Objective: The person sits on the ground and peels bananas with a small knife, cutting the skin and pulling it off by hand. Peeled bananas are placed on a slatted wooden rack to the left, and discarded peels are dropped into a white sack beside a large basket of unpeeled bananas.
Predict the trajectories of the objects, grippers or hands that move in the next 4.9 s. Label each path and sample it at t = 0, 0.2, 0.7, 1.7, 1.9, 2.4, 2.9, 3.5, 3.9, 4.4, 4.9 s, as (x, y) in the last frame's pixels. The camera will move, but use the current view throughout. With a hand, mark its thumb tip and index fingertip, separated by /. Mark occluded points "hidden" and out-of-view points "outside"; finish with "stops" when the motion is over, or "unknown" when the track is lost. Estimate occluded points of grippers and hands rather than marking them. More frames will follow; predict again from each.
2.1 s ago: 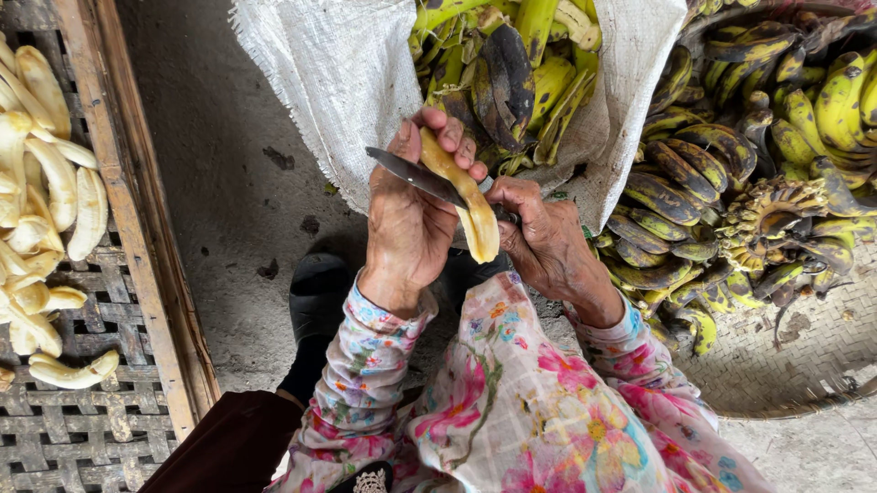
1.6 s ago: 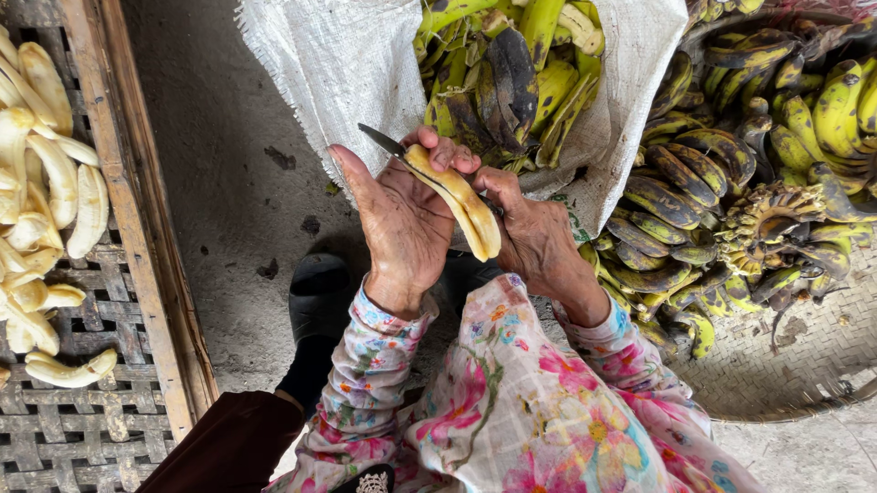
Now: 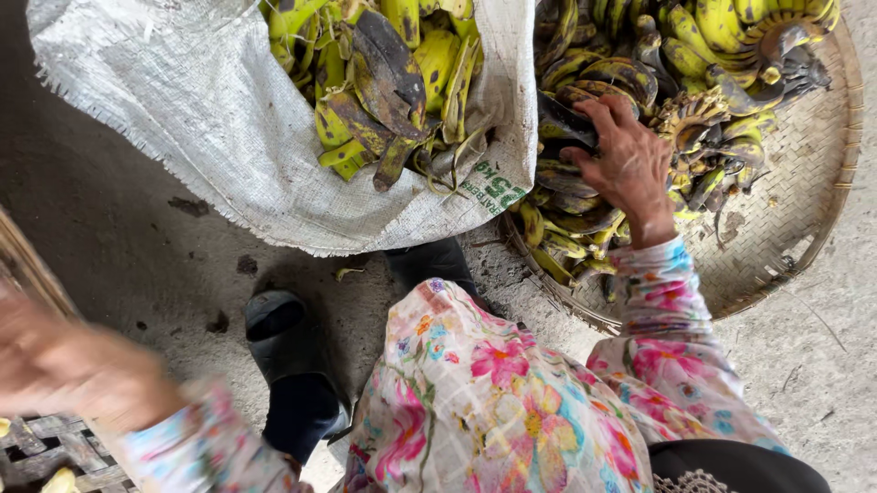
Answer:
black-handled knife: (565, 120) (571, 112) (661, 98) (369, 156) (396, 138) (545, 84) (379, 130) (475, 86) (517, 75) (364, 209) (350, 229)
small banana: hidden hidden (568, 176) (387, 182) (384, 217) (165, 184) (341, 165) (350, 178) (315, 185) (263, 178) (296, 191)
banana peel: hidden hidden hidden hidden hidden hidden hidden (413, 192) (422, 137) (349, 96) (349, 96)
strip of banana peel: hidden hidden hidden hidden (404, 181) (413, 130) hidden hidden hidden hidden hidden
right hand: (565, 156)/(582, 111) (581, 149)/(596, 109) (593, 170)/(566, 141) (422, 195)/(414, 150) (445, 175)/(420, 153) (533, 155)/(508, 126) (389, 172)/(413, 162) (428, 151)/(420, 149) (470, 99)/(453, 95) (422, 237)/(399, 206) (409, 244)/(393, 213)

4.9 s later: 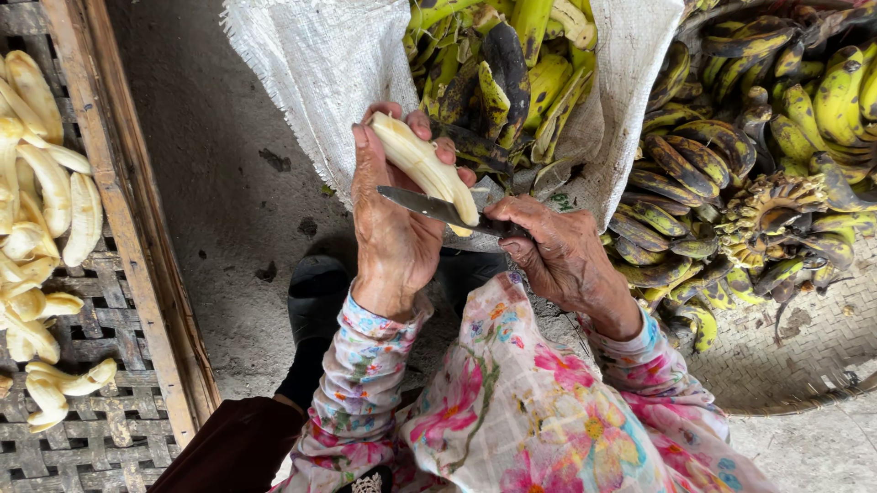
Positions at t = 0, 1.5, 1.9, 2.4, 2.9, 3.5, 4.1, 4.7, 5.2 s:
black-handled knife: (452, 215) (475, 163) (452, 162) (524, 133) (517, 150) (393, 242) (393, 246) (390, 233) (384, 209)
small banana: (425, 167) (461, 196) (419, 180) (368, 219) outside (328, 185) (351, 198) (385, 216) (410, 228)
banana slice: hidden (523, 184) (506, 202) (420, 180) (258, 255) (69, 343) stops
left hand: (349, 131)/(395, 112) (423, 146)/(459, 135) (394, 143)/(402, 112) (351, 167)/(347, 146) outside (221, 157)/(280, 132) (260, 168)/(310, 156) (310, 172)/(355, 173) (338, 183)/(378, 184)
right hand: (502, 244)/(497, 211) (505, 205)/(496, 169) (503, 226)/(499, 187) (530, 193)/(523, 149) (525, 200)/(508, 168) (451, 269)/(434, 240) (447, 268)/(435, 242) (441, 254)/(435, 233) (452, 237)/(445, 213)

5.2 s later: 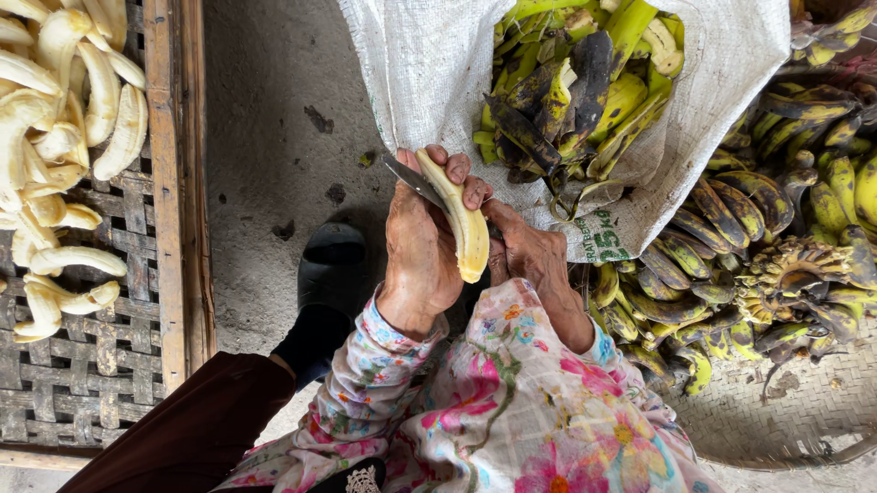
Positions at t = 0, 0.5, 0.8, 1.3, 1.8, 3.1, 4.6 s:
black-handled knife: (428, 192) (469, 182) (504, 175) (713, 263) (699, 222) (592, 152) (589, 149)
small banana: (463, 215) (466, 190) (476, 189) hidden hidden (51, 268) (51, 268)
small banana: hidden hidden hidden hidden hidden (562, 194) (488, 138)
left hand: (402, 154)/(441, 165) (424, 154)/(454, 150) (427, 146)/(455, 143) unknown
right hand: (488, 234)/(487, 209) (478, 229)/(491, 185) (516, 243)/(519, 178) (684, 254)/(704, 247) (707, 255)/(735, 239) (610, 215)/(588, 177) (561, 201)/(569, 178)

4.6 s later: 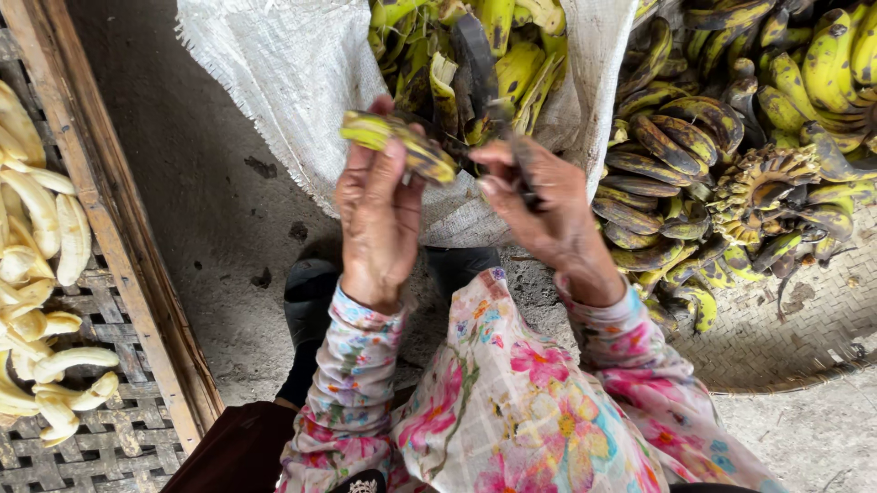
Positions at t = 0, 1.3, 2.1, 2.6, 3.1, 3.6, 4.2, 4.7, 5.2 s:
black-handled knife: (502, 126) (547, 110) (499, 118) (441, 206) (420, 201) (414, 188) (538, 156) (620, 135) (675, 144)
small banana: (399, 145) (444, 165) (378, 156) (373, 147) (405, 178) (427, 193) (427, 197) (179, 218) hidden
banana peel: hidden (493, 187) (509, 67) (525, 72) stops
left hand: (387, 150)/(377, 104) (458, 202)/(445, 137) (348, 128)/(369, 108) (299, 121)/(337, 103) (334, 140)/(377, 139) (368, 152)/(403, 142) (375, 172)/(403, 156) (94, 212)/(128, 183) (26, 241)/(36, 214)
right hand: (491, 185)/(491, 159) (522, 154)/(500, 152) (519, 167)/(515, 134) (488, 241)/(481, 207) (473, 236)/(470, 206) (469, 227)/(465, 203) (434, 233)/(436, 189) (582, 185)/(597, 174) (584, 167)/(610, 153)

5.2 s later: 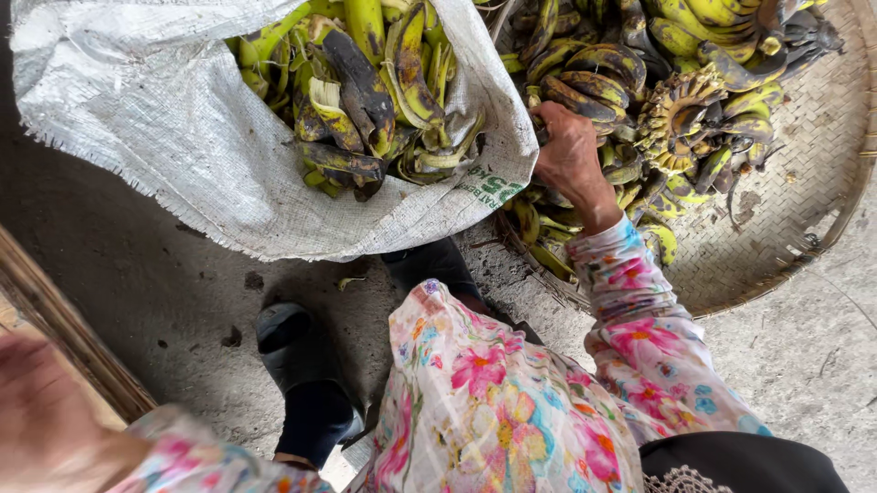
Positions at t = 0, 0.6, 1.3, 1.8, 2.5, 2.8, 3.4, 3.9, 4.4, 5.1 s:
black-handled knife: (569, 99) (651, 94) (388, 139) (398, 170) (476, 121) (519, 102) (399, 159) (473, 100) (359, 224) (342, 237)
small banana: hidden (522, 163) (345, 211) (372, 222) (261, 211) (254, 209) (354, 209) (325, 225) (259, 188) (284, 212)
banana peel: hidden hidden hidden hidden hidden hidden hidden (401, 160) (405, 104) (405, 104)
strip of banana peel: hidden hidden hidden hidden (403, 188) (454, 157) hidden hidden hidden hidden
left hand: outside (494, 210)/(468, 139) (359, 216)/(303, 227) (410, 279)/(350, 204) (249, 223)/(261, 196) (201, 221)/(218, 183) (379, 223)/(345, 168) (339, 210)/(304, 165) (180, 191)/(185, 141) (204, 210)/(234, 176)
right hand: (508, 139)/(528, 119) (563, 150)/(572, 146) (427, 192)/(397, 145) (429, 203)/(420, 179) (495, 170)/(471, 156) (460, 179)/(456, 131) (393, 208)/(403, 189) (419, 151)/(434, 123) (417, 243)/(396, 217) (399, 241)/(379, 216)

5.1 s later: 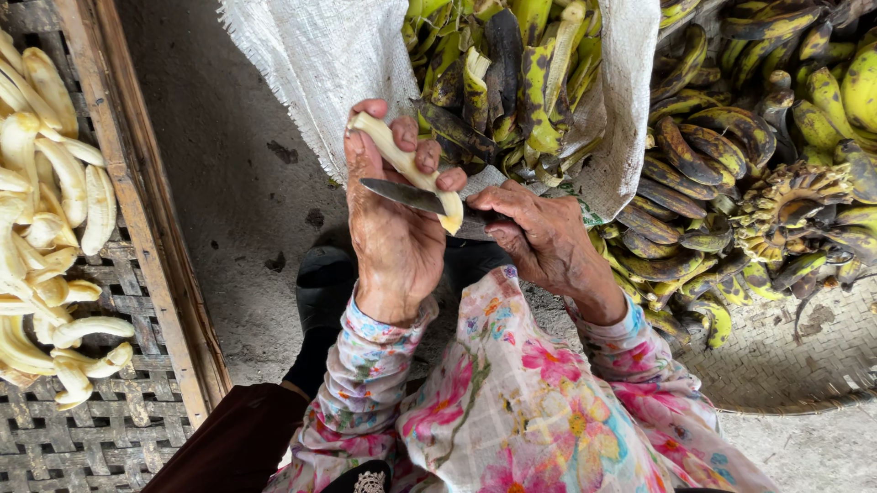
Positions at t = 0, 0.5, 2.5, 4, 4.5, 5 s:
black-handled knife: (438, 207) (436, 207) (763, 157) (528, 175) (514, 159) (535, 198)
small banana: (408, 164) (431, 185) hidden hidden hidden hidden
dark brown banana: hidden hidden (716, 132) (426, 159) (453, 193) (478, 219)
left hand: (345, 137)/(378, 116) (374, 143)/(408, 136) unknown
right hand: (488, 230)/(481, 199) (484, 234)/(477, 207) (739, 143)/(748, 132) (547, 225)/(523, 166) (533, 219)/(517, 152) (549, 215)/(535, 189)

